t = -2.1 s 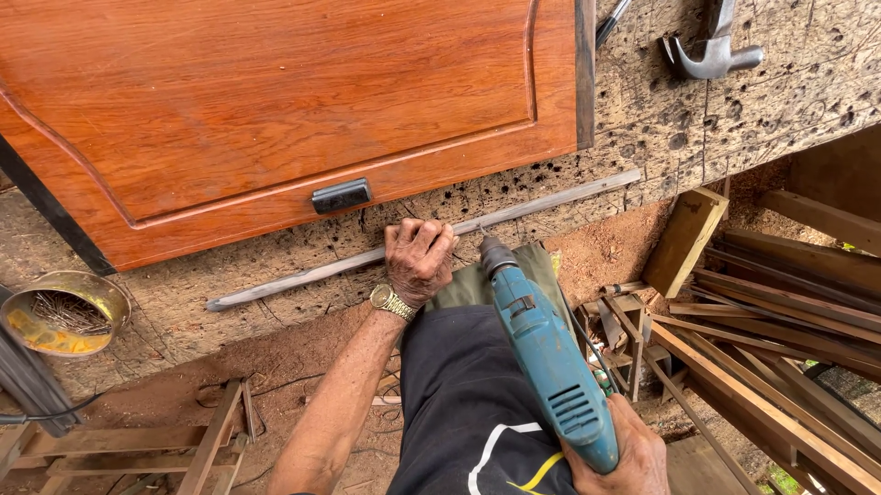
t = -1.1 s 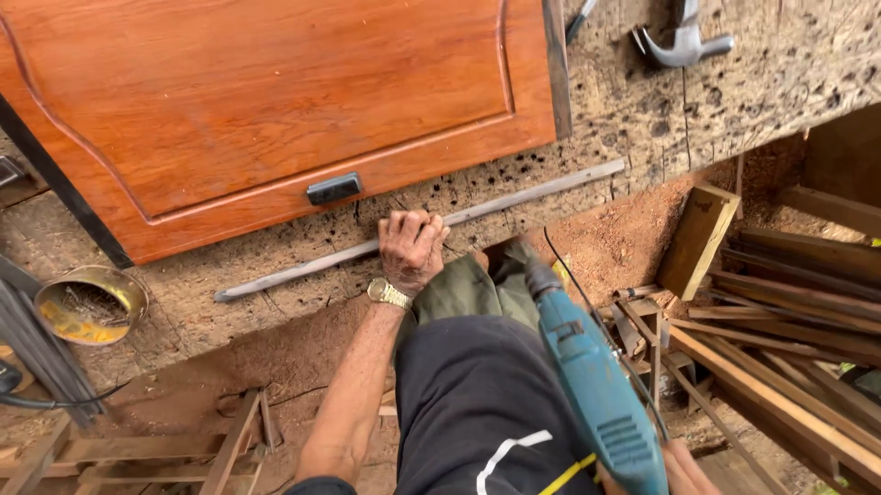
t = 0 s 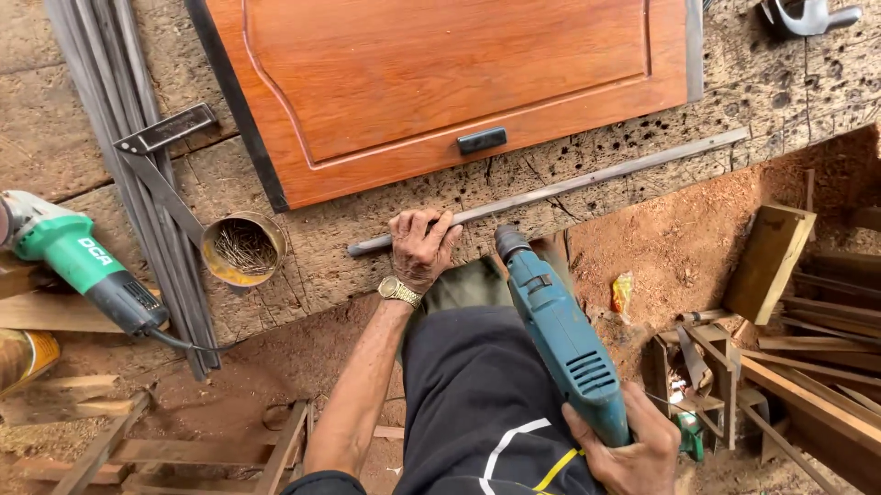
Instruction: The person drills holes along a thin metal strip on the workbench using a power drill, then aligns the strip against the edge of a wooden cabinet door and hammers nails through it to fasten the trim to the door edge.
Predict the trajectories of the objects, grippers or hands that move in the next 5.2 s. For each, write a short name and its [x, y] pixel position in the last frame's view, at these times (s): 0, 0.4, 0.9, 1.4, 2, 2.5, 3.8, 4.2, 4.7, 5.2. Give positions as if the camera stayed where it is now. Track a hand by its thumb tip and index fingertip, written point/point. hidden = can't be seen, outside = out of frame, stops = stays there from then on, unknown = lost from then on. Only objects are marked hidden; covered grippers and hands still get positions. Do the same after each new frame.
teal power drill: [562, 337] [545, 335] [540, 338] [541, 338] [544, 332] [549, 330] [548, 336] [548, 331] [542, 336] [534, 337]
right hand: [569, 406]/[590, 383] [551, 401]/[574, 387] [546, 402]/[570, 380] [546, 404]/[573, 380] [549, 398]/[573, 375] [551, 398]/[575, 379] [556, 398]/[577, 371] [557, 396]/[579, 354] [557, 398]/[580, 358] [550, 403]/[568, 373]

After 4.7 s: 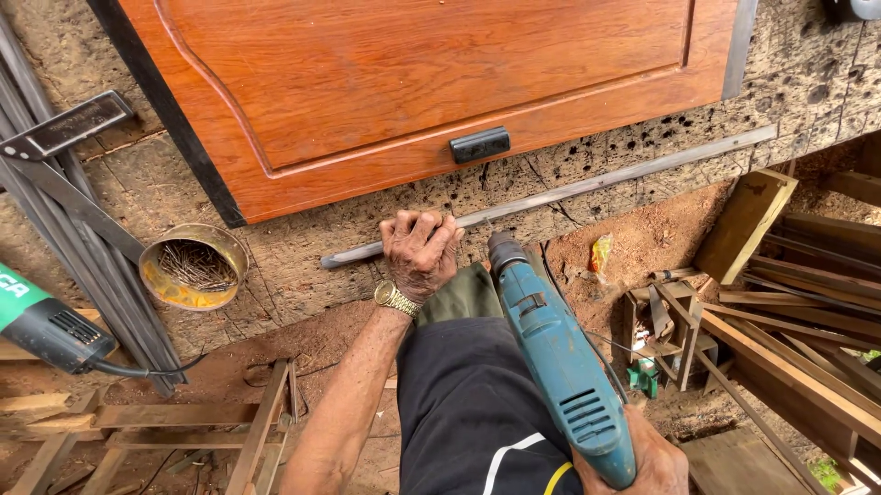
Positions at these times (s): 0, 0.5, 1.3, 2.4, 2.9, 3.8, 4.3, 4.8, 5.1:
teal power drill: [557, 363] [549, 361] [542, 358] [539, 357] [538, 355] [542, 351] [565, 417] [448, 410] [409, 405]
thin grey trim strip: [551, 195] [552, 194] [555, 192] [557, 193] [555, 193] [553, 195] [537, 213] [533, 205] [519, 199]
left hand: [461, 227]/[454, 219] [462, 225]/[456, 217] [462, 225]/[456, 216] [462, 227]/[457, 215] [460, 226]/[456, 216] [458, 226]/[452, 217] [413, 269]/[377, 244] [343, 273]/[312, 257] [326, 270]/[308, 255]
right hand: [575, 434]/[599, 390] [567, 436]/[585, 403] [558, 440]/[582, 404] [554, 439]/[573, 407] [550, 437]/[569, 407] [550, 426]/[571, 400] outside/[595, 464] [459, 490]/[482, 457] [421, 483]/[449, 443]

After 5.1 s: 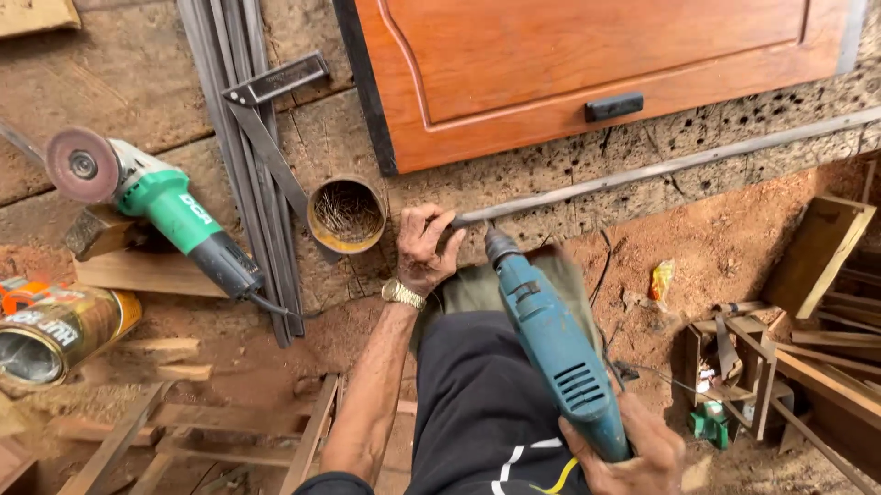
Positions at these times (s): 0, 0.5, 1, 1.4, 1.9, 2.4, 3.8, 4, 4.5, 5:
teal power drill: [555, 346] [548, 344] [545, 345] [543, 342] [549, 343] [556, 344] [546, 351] [545, 349] [537, 352] [536, 354]
right hand: [570, 419]/[600, 380] [557, 420]/[584, 396] [551, 421]/[581, 395] [548, 416]/[578, 385] [553, 416]/[583, 383] [559, 420]/[586, 394] [556, 416]/[580, 385] [559, 414]/[581, 388] [556, 428]/[578, 386] [551, 431]/[577, 393]

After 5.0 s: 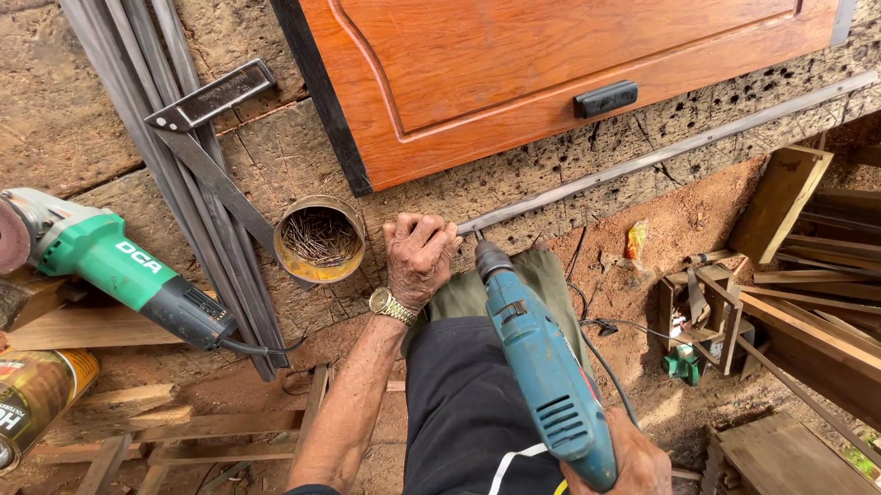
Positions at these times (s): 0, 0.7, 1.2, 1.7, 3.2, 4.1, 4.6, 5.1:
teal power drill: [540, 367] [539, 366] [537, 365] [535, 361] [530, 358] [530, 356] [527, 356] [527, 348]
right hand: [561, 448]/[585, 406] [558, 439]/[583, 375] [556, 438]/[574, 389] [553, 438]/[569, 390] [547, 441]/[569, 414] [546, 441]/[564, 408] [542, 440]/[560, 404] [543, 422]/[564, 393]

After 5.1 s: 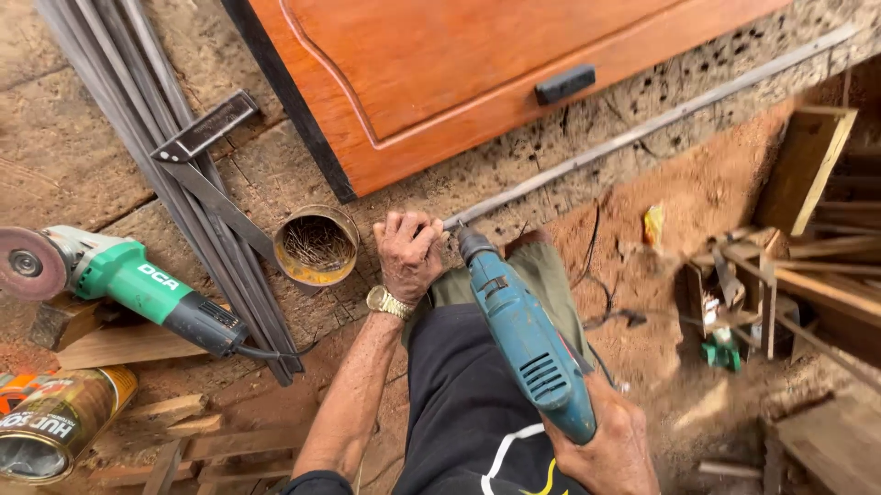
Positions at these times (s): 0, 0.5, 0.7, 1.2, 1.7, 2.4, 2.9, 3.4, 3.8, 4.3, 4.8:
teal power drill: [523, 338] [688, 409] outside hidden hidden outside outside hidden hidden hidden hidden
thin grey trim strip: [630, 136] [631, 160] [634, 152] [669, 197] [688, 224] [688, 224] [688, 224] [688, 224] [688, 224] [671, 185] [782, 221]
wooden cabinet door: [489, 41] [489, 41] [489, 41] [489, 41] [489, 41] [489, 41] [489, 41] [489, 41] [489, 41] [489, 41] outside
small thin metal bit: hidden hidden hidden hidden hidden outside outside [172, 314] hidden hidden hidden
left hand: [443, 234]/[441, 231] [455, 241]/[453, 233] [462, 237]/[456, 231] [620, 239]/[602, 219] outside outside outside [182, 318]/[198, 315] [260, 301]/[196, 315] [456, 256]/[420, 242] [434, 157]/[340, 147]
right hand: [544, 411]/[562, 380] [674, 433]/[696, 402] [764, 423]/[771, 401] outside outside outside outside [721, 114]/[755, 102] [666, 147]/[681, 143] [722, 158]/[751, 165] [822, 207]/[819, 191]

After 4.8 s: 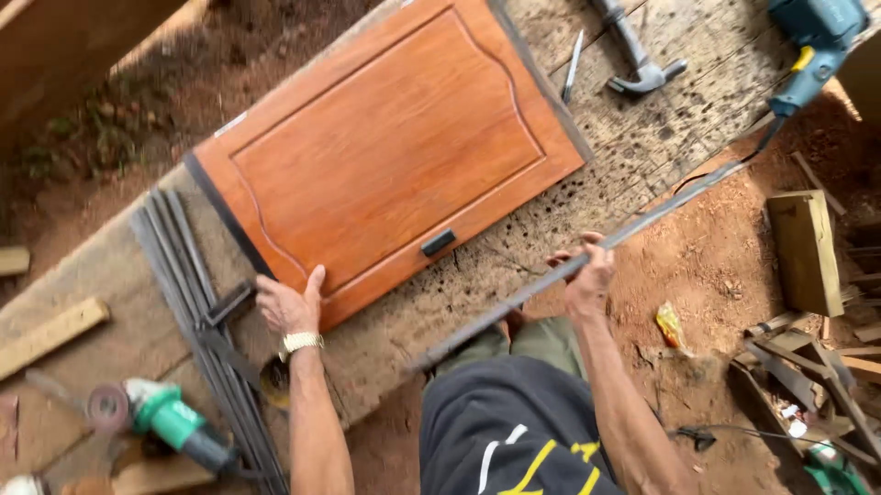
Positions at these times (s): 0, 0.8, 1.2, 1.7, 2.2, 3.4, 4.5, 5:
thin grey trim strip: [578, 261] [555, 202] [542, 199] [566, 194] [554, 192] [559, 194] [557, 143] [587, 152]
wooden cabinet door: [388, 158] [423, 137] [440, 121] [485, 86] [449, 143] [448, 170] stops
yellow tin can of nails: [277, 380] [277, 380] [277, 380] [277, 380] hidden [263, 353] [429, 124] [452, 117]
left hand: [324, 272]/[261, 277] [339, 194]/[268, 157] [368, 225]/[292, 188] [332, 313]/[295, 315] [342, 292]/[274, 283] [299, 351]/[292, 349] [424, 139]/[426, 138] [498, 116]/[494, 114]
right hand: [592, 245]/[589, 235] [588, 134]/[564, 150] [586, 129]/[585, 133] [548, 124]/[561, 130] [522, 156]/[560, 147] [575, 120]/[572, 134] [563, 97]/[571, 111] [627, 74]/[630, 80]

